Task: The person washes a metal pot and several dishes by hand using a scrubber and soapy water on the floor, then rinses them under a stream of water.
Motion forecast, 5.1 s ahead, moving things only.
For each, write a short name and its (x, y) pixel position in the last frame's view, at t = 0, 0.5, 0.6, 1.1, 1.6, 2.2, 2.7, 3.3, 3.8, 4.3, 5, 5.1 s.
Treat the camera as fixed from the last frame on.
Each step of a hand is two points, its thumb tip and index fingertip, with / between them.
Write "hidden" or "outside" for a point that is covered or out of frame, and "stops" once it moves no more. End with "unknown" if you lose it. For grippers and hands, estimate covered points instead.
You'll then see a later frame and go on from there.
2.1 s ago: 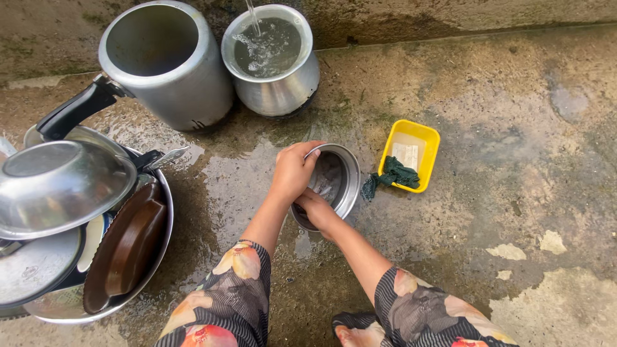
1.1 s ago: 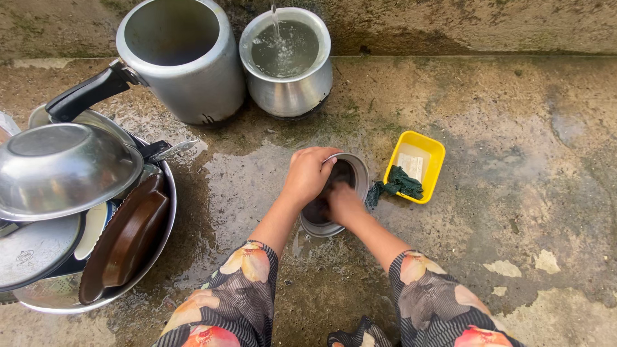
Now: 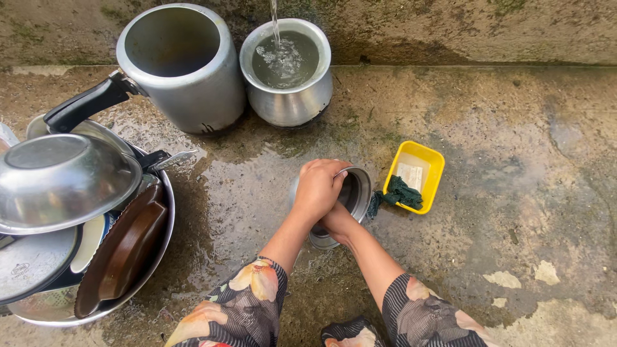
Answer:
steel wool scrubber: hidden hidden hidden hidden hidden hidden hidden (362, 196) (423, 169) stops
dark green scouring pad: (398, 195) (398, 195) (398, 195) (398, 195) (398, 195) (398, 195) (398, 195) (398, 195) (384, 197) (398, 183) hidden hidden
left hand: (344, 174)/(349, 167) (338, 174)/(344, 167) (340, 177)/(345, 169) (340, 172)/(344, 165) (338, 175)/(342, 168) (338, 177)/(343, 169) (341, 179)/(347, 171) (324, 170)/(327, 160) (318, 166)/(322, 156) (323, 167)/(326, 157) (334, 174)/(338, 165) (333, 171)/(337, 163)
right hand: (310, 199)/(305, 192) (319, 216)/(313, 205) (335, 204)/(331, 194) (312, 184)/(312, 178) (311, 183)/(314, 172) (331, 214)/(328, 201) (302, 218)/(294, 219) (370, 200)/(363, 189) (378, 193)/(392, 181) (402, 170)/(408, 169) (293, 217)/(290, 203) (295, 202)/(295, 185)

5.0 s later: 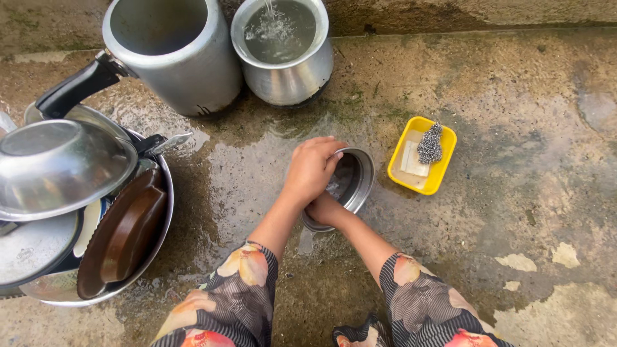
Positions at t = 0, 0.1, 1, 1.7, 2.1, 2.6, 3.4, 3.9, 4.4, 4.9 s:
left hand: (336, 154)/(340, 145) (335, 151)/(339, 142) (341, 157)/(345, 149) (342, 155)/(347, 145) (335, 153)/(339, 144) (343, 158)/(346, 150) (311, 166)/(340, 148) (318, 165)/(344, 148) (310, 164)/(334, 137) (313, 161)/(340, 142)
right hand: (297, 199)/(293, 185) (298, 185)/(298, 167) (315, 164)/(315, 157) (311, 193)/(306, 186) (324, 223)/(320, 209) (295, 226)/(306, 206) (346, 205)/(334, 195) (304, 213)/(302, 194) (295, 195)/(298, 182) (337, 210)/(332, 200)

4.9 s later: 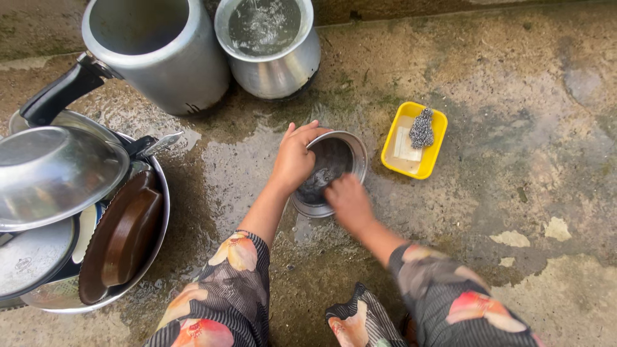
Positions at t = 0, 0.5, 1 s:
right hand: (332, 200)/(327, 190) (352, 198)/(331, 184) (317, 202)/(301, 186)

